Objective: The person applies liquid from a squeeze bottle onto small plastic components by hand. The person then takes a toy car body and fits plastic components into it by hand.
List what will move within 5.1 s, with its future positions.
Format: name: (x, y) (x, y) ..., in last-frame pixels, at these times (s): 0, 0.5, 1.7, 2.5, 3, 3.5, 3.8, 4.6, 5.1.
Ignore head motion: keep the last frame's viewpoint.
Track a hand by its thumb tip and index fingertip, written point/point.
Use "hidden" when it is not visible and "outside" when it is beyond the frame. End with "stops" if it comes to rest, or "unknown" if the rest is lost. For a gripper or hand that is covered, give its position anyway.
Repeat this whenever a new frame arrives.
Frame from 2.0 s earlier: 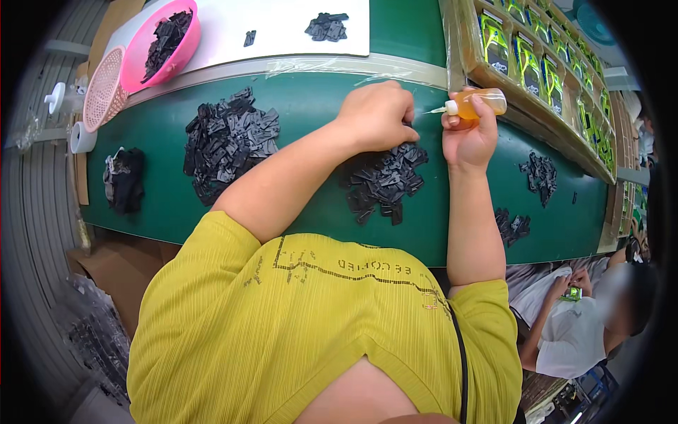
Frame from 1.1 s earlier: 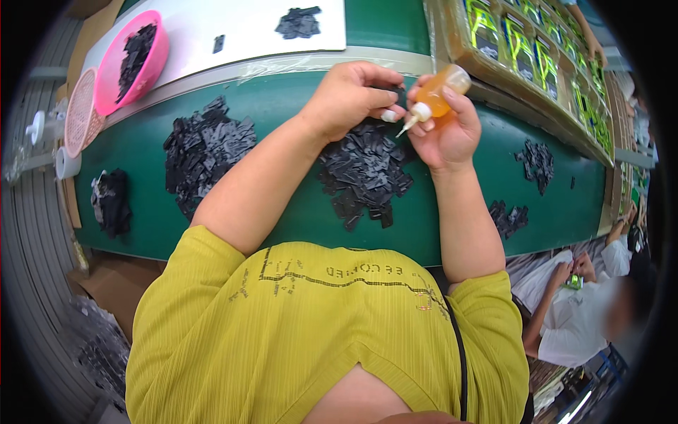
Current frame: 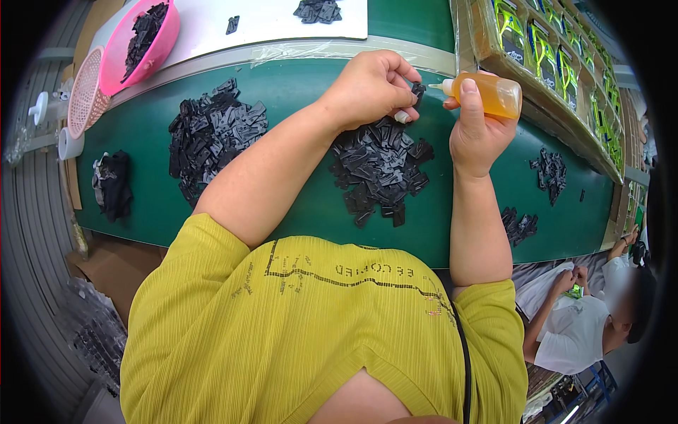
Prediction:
squeeze bottle of amber liquid: (486, 93) (496, 99) (499, 101) (494, 96) (501, 97) (484, 92) (480, 87) (486, 93) (475, 92)
small black plastic component: (417, 92) (415, 92) (373, 34) hidden hidden hidden hidden hidden hidden
small black plastic component: hidden hidden hidden hidden (395, 99) (410, 90) stops
left hand: (414, 99)/(415, 84) (414, 96)/(414, 81) (379, 43)/(373, 32) (383, 121)/(378, 104) (405, 93)/(396, 91) (408, 94)/(410, 80) stops
right hand: (467, 82)/(482, 76) (482, 86)/(490, 80) (492, 89)/(494, 83) (483, 85)/(485, 81) (495, 86)/(494, 81) (469, 81)/(479, 75) (463, 75)/(474, 73) (475, 83)/(478, 81) (457, 84)/(465, 79)

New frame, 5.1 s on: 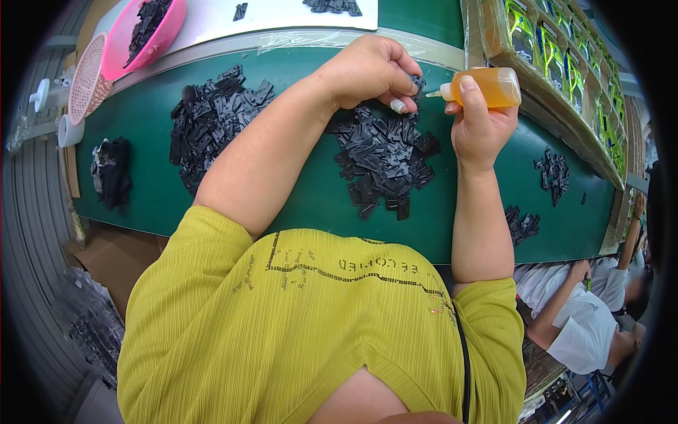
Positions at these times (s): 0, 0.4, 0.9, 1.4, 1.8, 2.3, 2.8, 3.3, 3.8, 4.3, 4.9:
squeeze bottle of amber liquid: (484, 88) (488, 85) (498, 86) (497, 88) (509, 92) (438, 55) (428, 67) (427, 57) (424, 61) (408, 64) (407, 62)
small black plastic component: (417, 86) (416, 84) outside hidden hidden hidden hidden hidden hidden hidden hidden
small black plastic component: hidden hidden hidden hidden (289, 78) (265, 77) (334, 100) (311, 90) (336, 98) stops
left hand: (414, 88)/(416, 76) (413, 85)/(415, 74) outside (257, 70)/(246, 65) (292, 87)/(285, 79) (269, 81)/(266, 75) (335, 93)/(327, 84) (315, 96)/(318, 74) (337, 102)/(338, 87) (342, 100)/(345, 88) (342, 99)/(345, 89)
right hand: (466, 79)/(475, 75) (473, 73)/(480, 70) (491, 78)/(491, 72) (491, 78)/(491, 69) (503, 81)/(500, 71) (427, 48)/(428, 36) (413, 62)/(415, 46) (414, 52)/(414, 39) (409, 57)/(411, 42) (383, 62)/(396, 47) (385, 59)/(393, 47)

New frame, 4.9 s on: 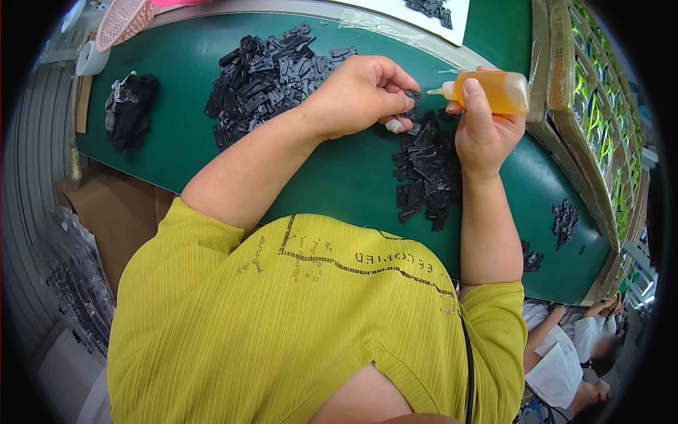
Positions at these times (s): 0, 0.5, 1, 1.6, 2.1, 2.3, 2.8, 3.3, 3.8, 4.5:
squeeze bottle of amber liquid: (489, 92) (481, 100) (475, 98) (508, 91) (507, 89) (505, 95) (495, 97) (501, 99) (506, 102) (482, 105)
small black plastic component: (411, 100) (410, 102) (384, 48) outside outside outside hidden hidden hidden hidden
small black plastic component: (343, 52) (343, 52) (343, 52) (343, 52) (352, 53) (360, 53) (417, 101) (415, 105) stops
right hand: (472, 82)/(481, 73) (458, 95)/(469, 77) (453, 93)/(463, 77) (504, 85)/(503, 74) (500, 79)/(499, 70) (497, 86)/(498, 73) (481, 86)/(484, 81) unknown

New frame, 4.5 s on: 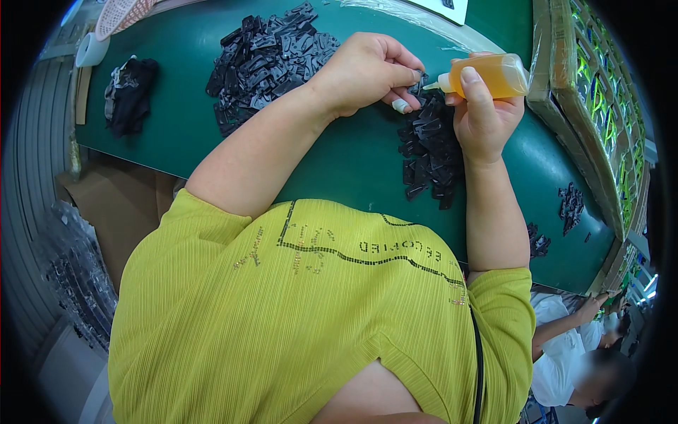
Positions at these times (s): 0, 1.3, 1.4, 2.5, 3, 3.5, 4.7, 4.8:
squeeze bottle of amber liquid: (486, 77) (505, 69) (507, 70) (494, 66) (498, 66) (488, 72) (508, 71) (509, 70)
small black plastic component: hidden (336, 47) (336, 48) (415, 77) (415, 77) (416, 77) outside outside
left hand: (420, 77)/(419, 71) (335, 57)/(319, 39) (333, 58)/(318, 42) (415, 79)/(415, 68) (416, 79)/(416, 68) (416, 76)/(413, 67) outside outside
right hand: (465, 71)/(474, 58) (497, 58)/(499, 51) (496, 58)/(499, 51) (475, 53)/(480, 51) (482, 54)/(488, 50) (466, 66)/(474, 53) (502, 62)/(502, 53) (503, 63)/(502, 53)

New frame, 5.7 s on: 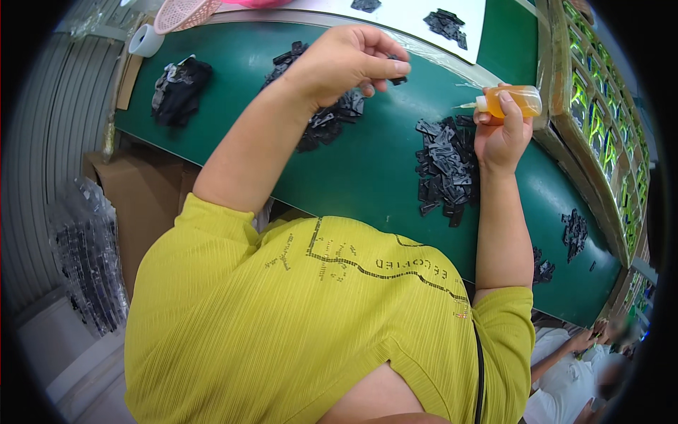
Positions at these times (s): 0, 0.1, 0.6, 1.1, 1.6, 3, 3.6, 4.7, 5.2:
squeeze bottle of amber liquid: (511, 102) (511, 101) (514, 101) (510, 102) (508, 102) (515, 101) (516, 105) (498, 101) (492, 100)
small black plastic component: (397, 72) (423, 86) (443, 100) (441, 110) (439, 111) (436, 110) (351, 2) hidden hidden
small black plastic component: hidden hidden (360, 75) (360, 75) (360, 75) (360, 75) (360, 75) (429, 113) (430, 117)
left hand: (406, 69)/(403, 64) (424, 76)/(423, 73) (442, 101)/(444, 95) (442, 107)/(441, 102) (443, 107)/(442, 102) (441, 102)/(440, 98) outside (431, 116)/(430, 107) (430, 118)/(429, 110)
right hand: (504, 94)/(504, 86) (504, 93)/(505, 85) (508, 93)/(509, 84) (498, 92)/(501, 87) (495, 92)/(500, 87) (506, 95)/(509, 84) (509, 98)/(511, 87) (484, 94)/(491, 86) (476, 94)/(483, 86)

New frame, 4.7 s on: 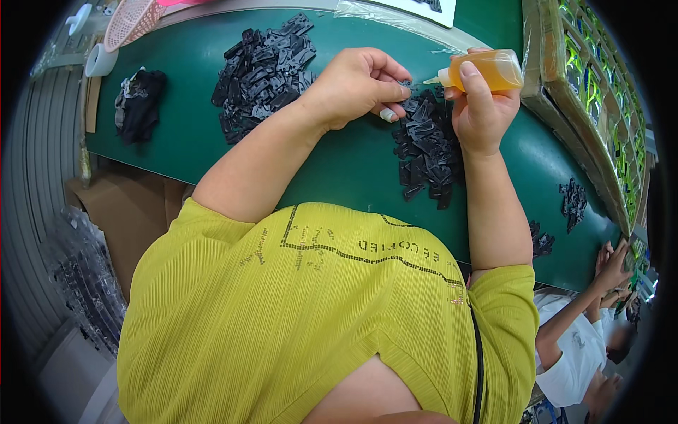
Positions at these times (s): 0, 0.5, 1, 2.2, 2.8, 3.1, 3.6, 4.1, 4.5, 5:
small black plastic component: hidden hidden hidden hidden (302, 22) (303, 24) (324, 21) (416, 80) (411, 79) (411, 83)
left hand: (407, 92)/(407, 81) (407, 94)/(406, 84) (406, 93)/(405, 83) (406, 85)/(405, 78) outside (303, 29)/(292, 23) (322, 29)/(319, 14) (408, 79)/(410, 69) (410, 79)/(416, 72) (410, 82)/(413, 76)
right hand: (468, 63)/(474, 53) (457, 63)/(466, 54) (475, 61)/(480, 52) (489, 66)/(489, 52) (485, 63)/(486, 50) (476, 64)/(479, 53) (480, 65)/(482, 54) (488, 63)/(488, 52) (476, 63)/(484, 56) (467, 64)/(479, 55)

